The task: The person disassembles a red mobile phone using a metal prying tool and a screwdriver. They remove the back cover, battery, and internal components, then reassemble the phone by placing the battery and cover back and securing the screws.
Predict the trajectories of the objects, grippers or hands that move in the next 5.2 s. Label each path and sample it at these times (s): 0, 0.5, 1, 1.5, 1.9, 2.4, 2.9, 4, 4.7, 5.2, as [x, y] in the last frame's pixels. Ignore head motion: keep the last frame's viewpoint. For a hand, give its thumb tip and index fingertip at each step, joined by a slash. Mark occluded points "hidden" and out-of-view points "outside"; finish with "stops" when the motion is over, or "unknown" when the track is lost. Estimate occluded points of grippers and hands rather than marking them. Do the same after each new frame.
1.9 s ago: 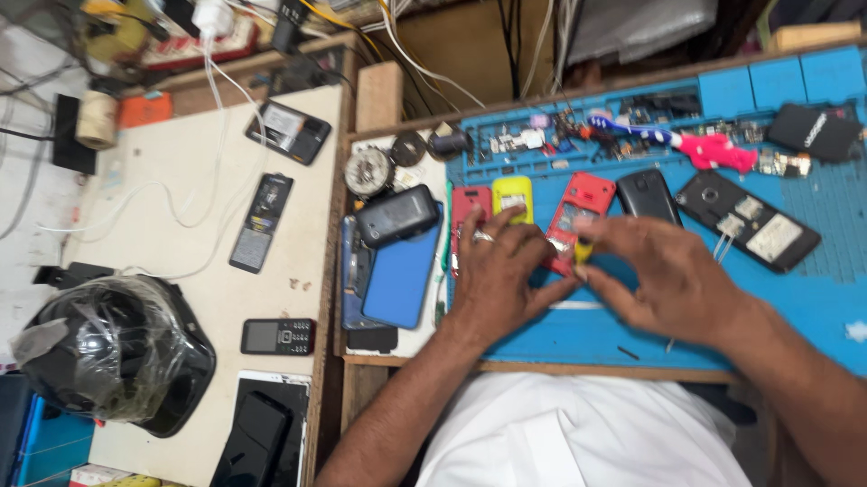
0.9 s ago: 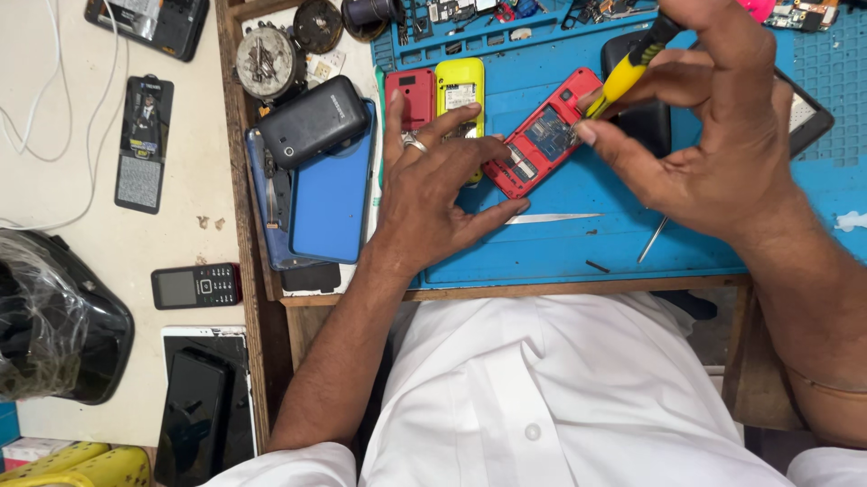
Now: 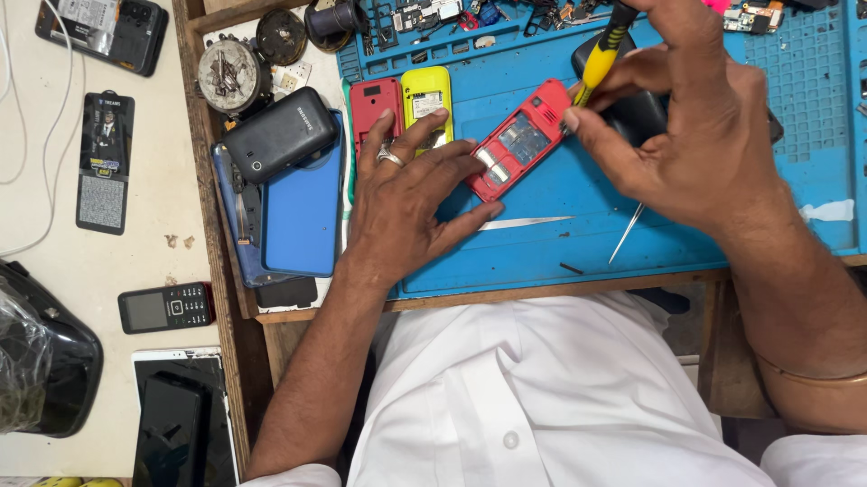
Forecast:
red and black keypad phone: [522, 139] [529, 144] [524, 136] [514, 132] [513, 135] [513, 135] [509, 137] [505, 121] stops
yellow and black screwdriver: [600, 62] [561, 107] [531, 137] [516, 140] [517, 143] [512, 145] [516, 143] [508, 146] [499, 169] [499, 169]
left hand: [499, 212]/[478, 174] [488, 199]/[471, 180] [489, 195]/[468, 164] [484, 199]/[458, 147] [489, 205]/[460, 150] [488, 205]/[458, 146] [490, 211]/[458, 152] [488, 208]/[464, 162] stops
right hand: [577, 111]/[640, 10] [539, 160]/[583, 38] [524, 171]/[534, 87] [515, 178]/[519, 109] [515, 180]/[518, 108] [520, 186]/[512, 107] [519, 179]/[515, 114] [504, 180]/[519, 103] [509, 203]/[500, 142] [503, 200]/[496, 144]

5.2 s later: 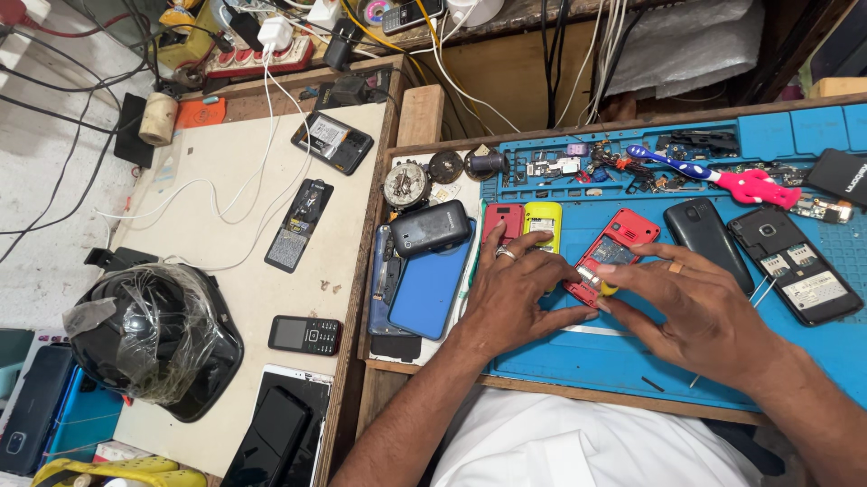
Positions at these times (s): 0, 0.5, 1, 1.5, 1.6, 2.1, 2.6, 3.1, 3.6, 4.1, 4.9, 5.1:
yellow and black screwdriver: [607, 285] [612, 281] [611, 281] [605, 288] [608, 287] [608, 282] [603, 284] [601, 289] [600, 293] [618, 269] [665, 240] [661, 241]
left hand: [592, 319]/[572, 282] [592, 320]/[572, 282] [591, 319]/[571, 282] [589, 318]/[572, 281] [591, 316]/[571, 281] [592, 319]/[572, 282] [592, 319]/[572, 282] [592, 319]/[573, 282] [595, 315]/[574, 279] [602, 314]/[581, 279] [591, 322]/[587, 292] [596, 335]/[593, 316]
right hand: [605, 312]/[609, 264] [601, 309]/[615, 260] [598, 308]/[617, 260] [594, 315]/[609, 272] [594, 310]/[611, 269] [600, 312]/[613, 265] [598, 314]/[605, 266] [601, 316]/[600, 271] [604, 316]/[601, 275] [619, 299]/[622, 241] [651, 272]/[680, 207] [643, 267]/[676, 204]

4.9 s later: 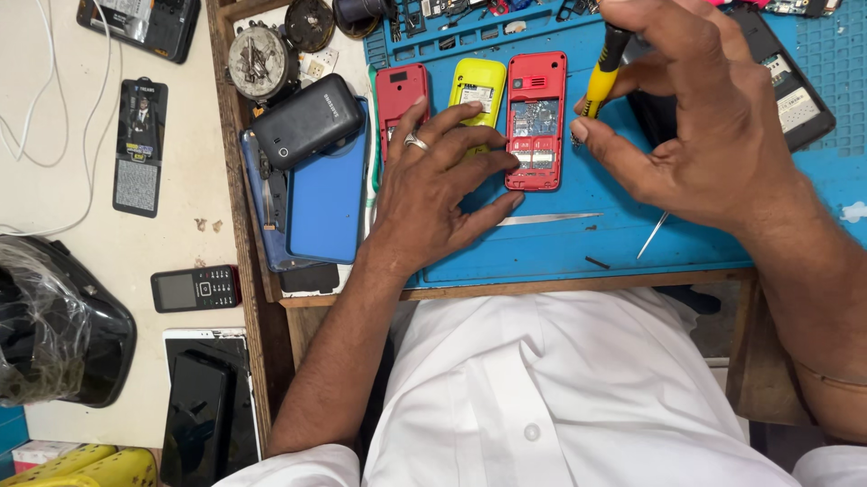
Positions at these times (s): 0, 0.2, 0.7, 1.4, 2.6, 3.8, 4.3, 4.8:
red and black keypad phone: [535, 122] [539, 134] [527, 137] [502, 102] [529, 191] [509, 153] [503, 174] [505, 190]
yellow and black screwdriver: [600, 81] [594, 83] [592, 88] [608, 74] [515, 57] stops
left hand: [518, 203]/[509, 167] [526, 217]/[519, 196] [538, 220]/[522, 172] [498, 171]/[476, 140] [505, 185]/[512, 153] [484, 183]/[494, 163] [478, 173]/[492, 173] [461, 169]/[482, 146]
right hand: [583, 129]/[623, 20] [573, 123]/[615, 15] [578, 120]/[632, 30] [580, 120]/[610, 5] [565, 144]/[550, 113] [530, 202]/[531, 180] [527, 221]/[540, 199] [533, 238]/[553, 217]

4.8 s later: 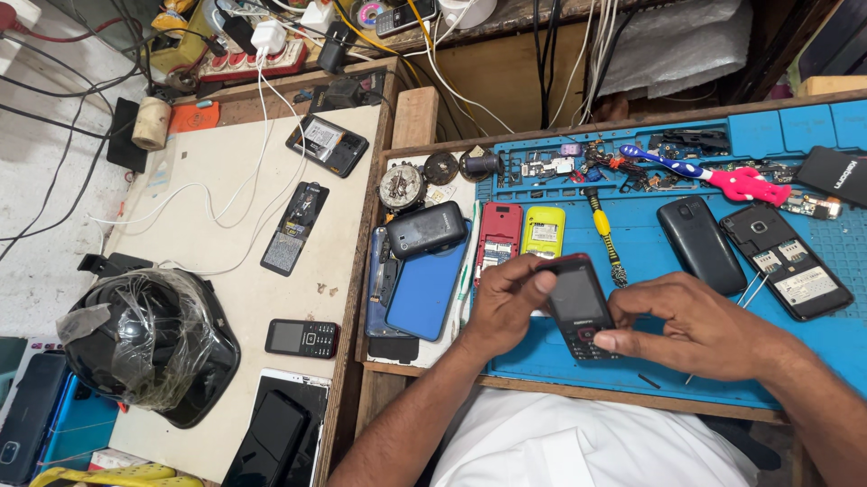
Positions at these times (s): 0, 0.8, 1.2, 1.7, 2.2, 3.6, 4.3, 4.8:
red and black keypad phone: [580, 307] [575, 309] [593, 328] [588, 340] [589, 346] [620, 308] [619, 312] [592, 271]
left hand: [550, 285]/[565, 275] [558, 291]/[572, 294] [584, 319]/[568, 325] [579, 309]/[543, 321] [584, 315]/[546, 329] [596, 329]/[587, 323] [596, 328]/[585, 322] [562, 278]/[570, 240]
right hand: [599, 344]/[616, 336] [593, 331]/[599, 323] [606, 304]/[601, 298] [601, 317]/[599, 309] [603, 312]/[598, 312] [621, 295]/[615, 276] [629, 287]/[616, 276] [615, 295]/[619, 257]

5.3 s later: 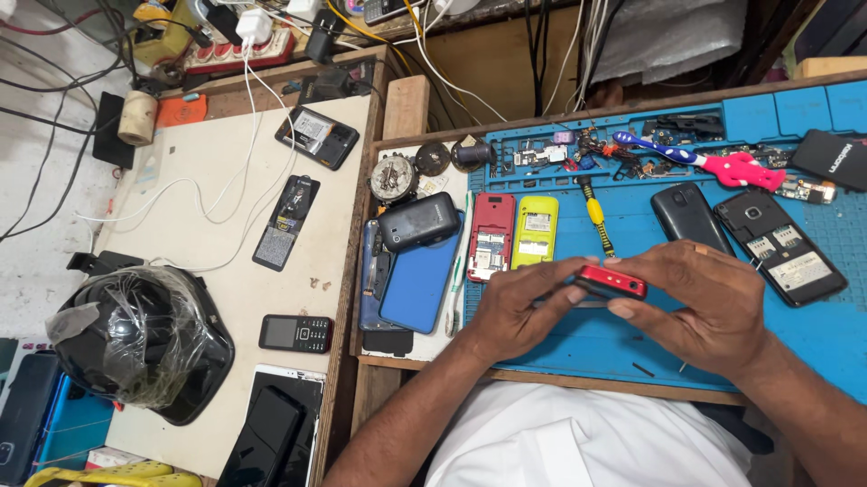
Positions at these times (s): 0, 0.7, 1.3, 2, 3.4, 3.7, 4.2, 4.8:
red and black keypad phone: [606, 285] [582, 281] [585, 256] [575, 252] [589, 278] [598, 273] [601, 277] [603, 279]
left hand: [580, 294]/[587, 258] [562, 281]/[569, 273] [571, 284]/[578, 271] [562, 281]/[567, 266] [598, 333]/[572, 309] [599, 335]/[576, 296] [598, 341]/[572, 287] [598, 339]/[573, 284]
right hand: [611, 304]/[618, 265] [605, 293]/[609, 283] [606, 277]/[599, 259] [601, 284]/[587, 259] [585, 314]/[586, 231] [601, 295]/[602, 216] [605, 301]/[608, 224] [613, 297]/[610, 228]

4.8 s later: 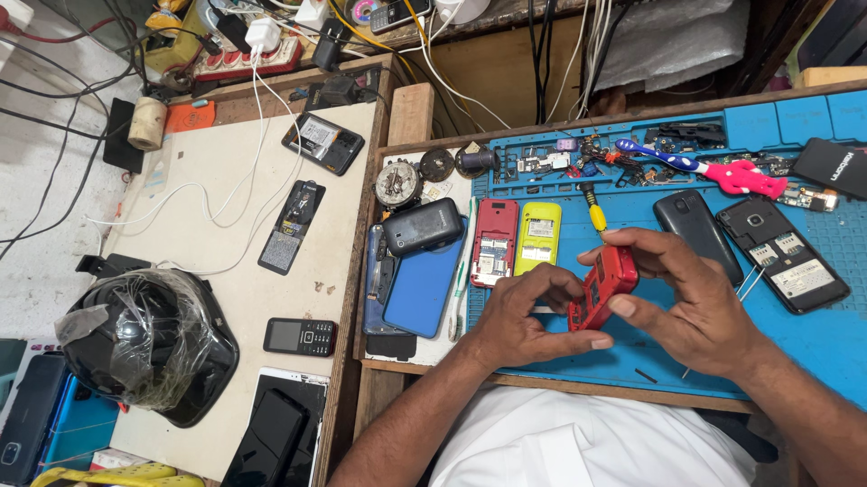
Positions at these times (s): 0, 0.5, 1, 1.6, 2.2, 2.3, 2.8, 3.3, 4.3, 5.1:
red and black keypad phone: [603, 288] [604, 295] [604, 292] [604, 292] [602, 298] [603, 295] [600, 293] [607, 304] [581, 275] [582, 251]
left hand: [599, 348]/[574, 294] [602, 355]/[580, 288] [602, 357]/[578, 286] [601, 359]/[578, 284] [596, 349]/[593, 275] [594, 339]/[596, 275] [584, 315]/[597, 283] [585, 314]/[596, 302] [559, 282]/[582, 285] [558, 279]/[563, 243]
right hand: [613, 305]/[609, 239] [640, 297]/[610, 246] [646, 291]/[612, 235] [625, 305]/[613, 242] [621, 306]/[624, 252] [627, 299]/[630, 252] [631, 282]/[617, 258] [625, 293]/[617, 276] [615, 277]/[608, 269] [616, 287]/[608, 267]

